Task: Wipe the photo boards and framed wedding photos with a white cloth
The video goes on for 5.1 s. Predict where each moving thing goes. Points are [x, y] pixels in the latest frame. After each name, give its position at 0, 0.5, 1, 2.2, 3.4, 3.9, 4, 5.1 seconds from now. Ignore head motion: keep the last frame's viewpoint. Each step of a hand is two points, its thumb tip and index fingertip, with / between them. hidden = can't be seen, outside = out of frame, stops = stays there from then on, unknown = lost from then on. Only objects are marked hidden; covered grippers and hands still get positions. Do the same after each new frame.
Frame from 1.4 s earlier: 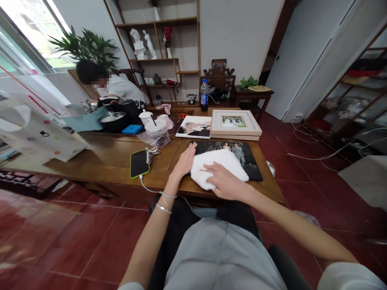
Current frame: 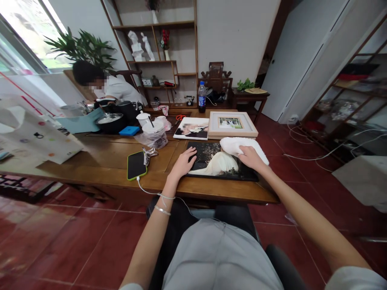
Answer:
white folded cloth: [244, 150] [237, 169] [244, 153] [236, 151] [229, 148] [229, 147] [229, 151] [226, 155]
right hand: [240, 153]/[238, 155] [234, 187]/[227, 187] [239, 159]/[237, 160] [226, 161]/[227, 160] [222, 149]/[220, 149] [223, 153]/[218, 152] [223, 159]/[216, 157] [219, 167]/[211, 161]

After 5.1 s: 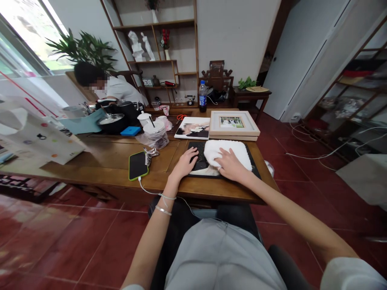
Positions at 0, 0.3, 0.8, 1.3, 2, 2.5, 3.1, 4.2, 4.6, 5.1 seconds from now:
white folded cloth: [227, 155] [224, 175] [225, 145] [224, 173] [215, 158] [236, 170] [209, 146] [220, 156] [251, 155] [238, 157]
left hand: [197, 157]/[200, 153] [197, 157]/[200, 153] [198, 157]/[200, 154] [197, 157]/[200, 152] [194, 151]/[197, 145] [198, 156]/[201, 151] stops
right hand: [220, 167]/[213, 161] [221, 196]/[210, 190] [216, 151]/[213, 148] [221, 194]/[211, 190] [209, 172]/[200, 169] [235, 181]/[231, 181] [198, 144]/[199, 146] [213, 165]/[208, 161] [246, 160]/[241, 159] [225, 164]/[221, 160]

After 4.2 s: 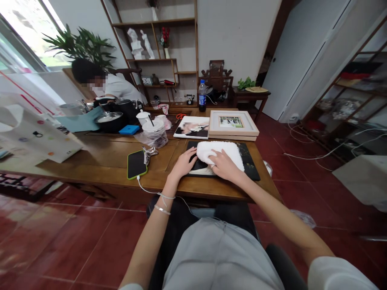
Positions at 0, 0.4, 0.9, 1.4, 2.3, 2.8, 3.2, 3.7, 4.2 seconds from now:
white folded cloth: [220, 155] [250, 155] [237, 157] [230, 164] [217, 169] [254, 170] [252, 159] [245, 146] [247, 177]
right hand: [213, 164]/[207, 160] [245, 160]/[240, 159] [224, 163]/[221, 160] [227, 175]/[221, 175] [210, 182]/[203, 179] [250, 179]/[244, 179] [244, 161]/[250, 166] [239, 154]/[235, 153] [245, 195]/[237, 194]

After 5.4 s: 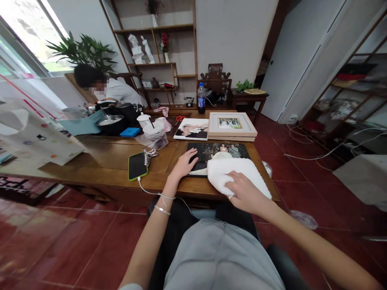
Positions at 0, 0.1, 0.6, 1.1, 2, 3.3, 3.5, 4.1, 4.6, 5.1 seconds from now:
white folded cloth: [236, 177] [235, 177] [229, 149] [228, 166] [219, 153] [219, 148] [218, 161] [244, 150] [246, 161] [240, 156]
right hand: [231, 193]/[226, 192] [231, 194]/[225, 193] [221, 154]/[218, 153] [222, 179]/[218, 178] [210, 164]/[205, 160] [213, 155]/[210, 155] [214, 178]/[208, 177] [241, 157]/[239, 158] [241, 171]/[238, 171] [235, 166]/[232, 167]

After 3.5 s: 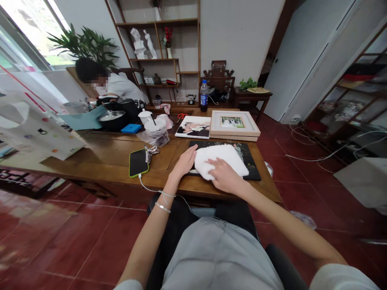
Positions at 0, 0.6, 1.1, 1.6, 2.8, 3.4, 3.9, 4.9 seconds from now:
white folded cloth: [220, 160] [246, 150] [249, 161] [243, 155] [234, 147] [228, 172] [227, 145] [227, 146]
right hand: [215, 178]/[209, 176] [244, 157]/[241, 158] [243, 171]/[239, 171] [237, 166]/[234, 167] [227, 154]/[224, 153] [225, 188]/[217, 185] [219, 151]/[214, 149] [219, 151]/[214, 148]

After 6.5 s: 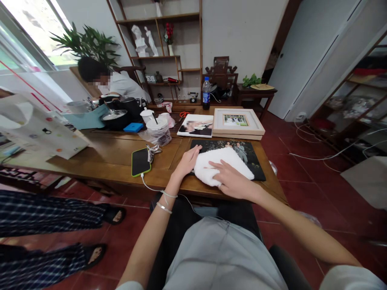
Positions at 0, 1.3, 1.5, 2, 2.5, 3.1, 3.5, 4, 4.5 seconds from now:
white folded cloth: [221, 166] [236, 147] [251, 151] [247, 167] [234, 162] [230, 157] [207, 164] [269, 107] [278, 147]
dark wedding photo board with white back and wooden stand: [226, 158] [226, 158] [226, 158] [226, 158] [226, 158] [225, 160] [227, 163] [239, 130] [229, 145]
left hand: [199, 150]/[204, 147] [202, 156]/[205, 151] [201, 156]/[205, 151] [202, 156]/[205, 151] [202, 156]/[206, 151] [190, 145]/[187, 142] [182, 146]/[181, 142] [208, 161]/[205, 154] [196, 158]/[192, 155]
right hand: [222, 184]/[212, 186] [228, 149]/[226, 151] [245, 152]/[242, 155] [244, 180]/[237, 182] [231, 174]/[229, 176] [219, 172]/[218, 172] [194, 182]/[191, 180] [246, 133]/[256, 128] [301, 130]/[271, 128]

